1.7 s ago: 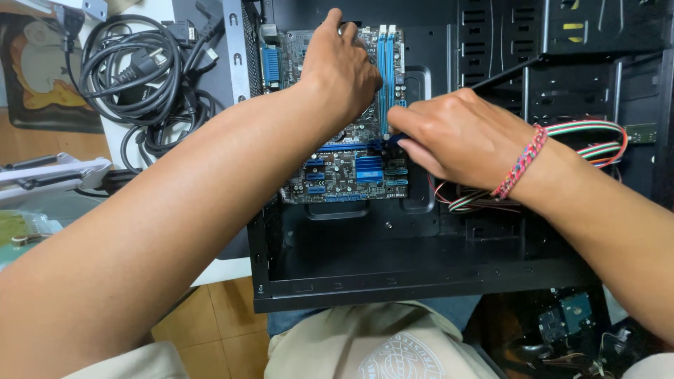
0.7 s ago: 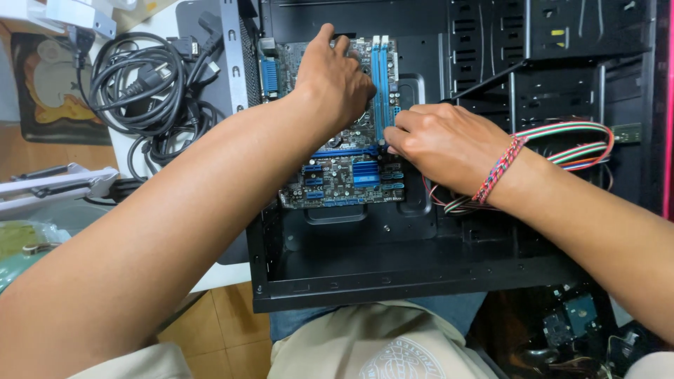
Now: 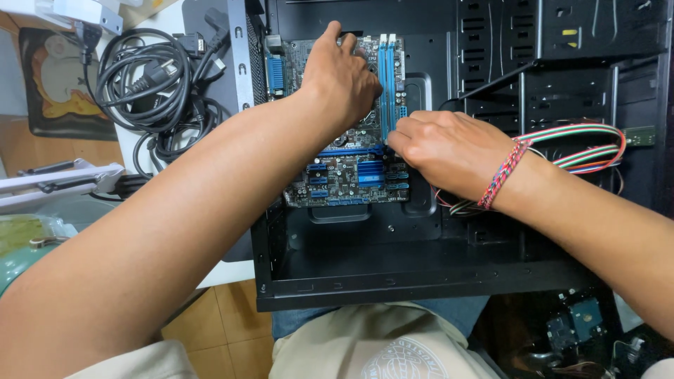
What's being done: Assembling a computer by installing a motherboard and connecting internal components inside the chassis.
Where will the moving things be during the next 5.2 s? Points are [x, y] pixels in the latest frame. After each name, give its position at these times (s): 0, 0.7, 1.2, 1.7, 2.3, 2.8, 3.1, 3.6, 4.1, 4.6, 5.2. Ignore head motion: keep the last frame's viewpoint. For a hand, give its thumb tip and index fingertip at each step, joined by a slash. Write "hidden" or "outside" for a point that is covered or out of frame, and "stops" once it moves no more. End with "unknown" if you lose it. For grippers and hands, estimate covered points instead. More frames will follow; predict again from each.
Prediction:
small blue-handled screwdriver: [388, 151] [389, 149] [389, 150] [390, 149] [439, 107] [438, 106] [437, 106] [438, 104] [426, 94] [435, 83] outside
left hand: [360, 94]/[357, 94] [362, 95]/[361, 90] [366, 97]/[358, 91] [361, 97]/[356, 86] [390, 97]/[412, 93] [383, 118]/[412, 100] [386, 117]/[415, 98] [391, 109]/[415, 97] [351, 72]/[361, 62] [365, 60]/[364, 55] [556, 42]/[556, 31]
right hand: [420, 157]/[412, 149] [405, 153]/[413, 146] [403, 155]/[413, 148] [401, 151]/[415, 143] [443, 116]/[438, 103] [436, 118]/[436, 103] [439, 118]/[436, 105] [441, 118]/[434, 101] [421, 111]/[427, 93] [423, 92]/[437, 75] [671, 18]/outside

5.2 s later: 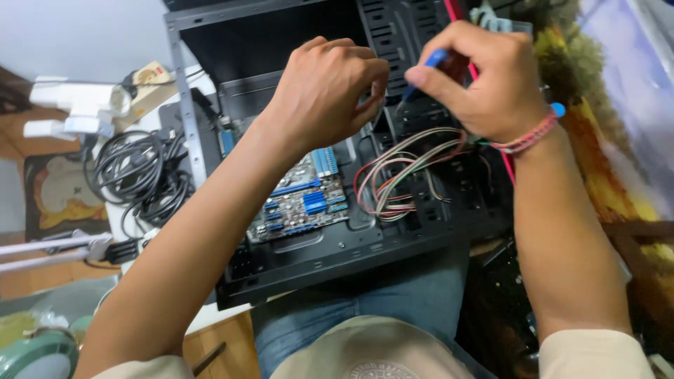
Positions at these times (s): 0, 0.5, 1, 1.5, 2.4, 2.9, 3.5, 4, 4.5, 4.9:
small blue-handled screwdriver: [428, 67] [630, 55] [580, 40] [556, 30] [579, 15] [432, 75] [311, 124] [269, 150] [269, 177] [276, 187]
left hand: [373, 95]/[368, 89] [518, 63]/[524, 53] [542, 23]/[544, 20] [553, 25]/[555, 13] [509, 39]/outside [383, 113]/[378, 82] [272, 159]/[262, 148] [244, 178]/[230, 175] [234, 189]/[225, 167] [243, 201]/[232, 172]
right hand: [416, 72]/[437, 65] [638, 54]/[646, 48] [575, 47]/[587, 29] [552, 35]/[562, 19] [592, 20]/[595, 4] [452, 80]/[444, 61] [302, 99]/[307, 106] [256, 162]/[256, 166] [255, 199]/[266, 200] [261, 207]/[267, 206]

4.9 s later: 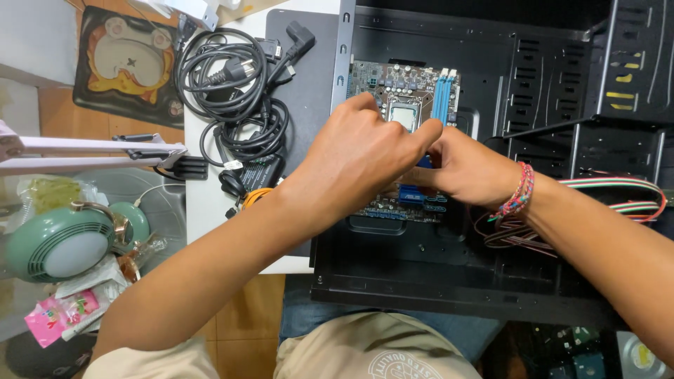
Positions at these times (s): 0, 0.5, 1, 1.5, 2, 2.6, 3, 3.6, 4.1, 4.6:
left hand: [397, 169]/[413, 136] [398, 190]/[417, 131] [437, 72]/[444, 54] [454, 71]/[452, 53] [452, 73]/[448, 59] [450, 79]/[450, 59] [455, 73]/[452, 58] [455, 75]/[451, 60] [456, 75]/[449, 63] [457, 76]/[450, 66]
right hand: [399, 178]/[399, 178] [396, 181]/[392, 181] [367, 192]/[365, 187] [355, 178]/[346, 172] [353, 181]/[348, 177] [363, 187]/[352, 179] [360, 184]/[356, 181] [360, 200]/[356, 192] [362, 203]/[357, 195] [361, 202]/[349, 193]

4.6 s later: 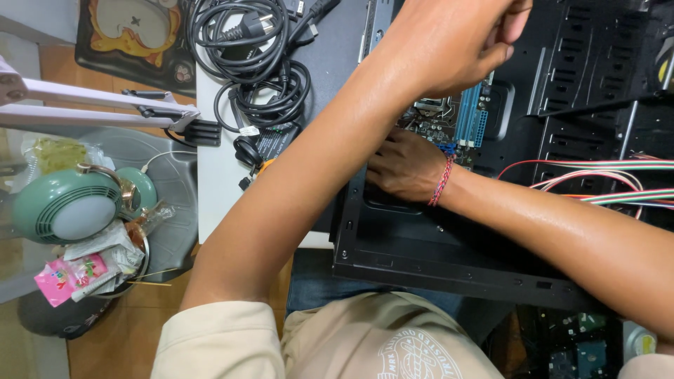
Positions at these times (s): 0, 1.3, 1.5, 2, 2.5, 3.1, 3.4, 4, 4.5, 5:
left hand: [505, 44]/[500, 30] [515, 34]/[513, 18] [479, 62]/[481, 39] [466, 54]/[478, 15] [458, 40]/[473, 12] [461, 36]/[472, 10] [462, 35]/[474, 6] [461, 38]/[472, 11] stops
right hand: [378, 178]/[367, 168] [386, 162]/[378, 142] [400, 148]/[390, 132] [380, 159]/[369, 140] [375, 160]/[365, 139] [372, 163]/[361, 142] [374, 162]/[365, 141] [373, 164]/[365, 145] [370, 166]/[360, 143] [375, 177]/[367, 156]

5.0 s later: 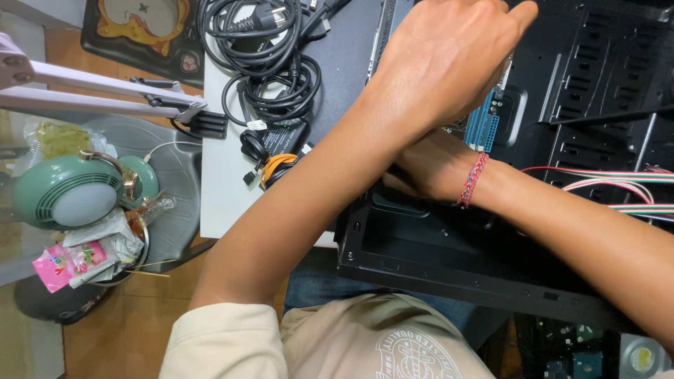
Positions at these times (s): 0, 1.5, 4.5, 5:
left hand: [491, 46]/[506, 17] [494, 46]/[515, 14] [500, 51]/[521, 8] [495, 45]/[508, 11]
right hand: [389, 181]/[381, 159] [394, 188]/[393, 166] [391, 171]/[380, 150] [383, 166]/[375, 140]

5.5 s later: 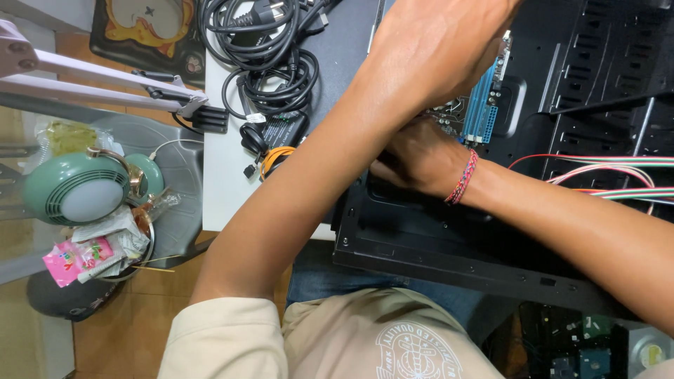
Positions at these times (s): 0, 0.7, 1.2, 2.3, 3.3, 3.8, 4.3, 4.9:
right hand: [371, 161]/[362, 137] [378, 164]/[374, 142] [380, 157]/[376, 143] [376, 157]/[372, 142] [379, 167]/[365, 148] [412, 155]/[379, 136] [391, 168]/[372, 147] [391, 153]/[372, 140]

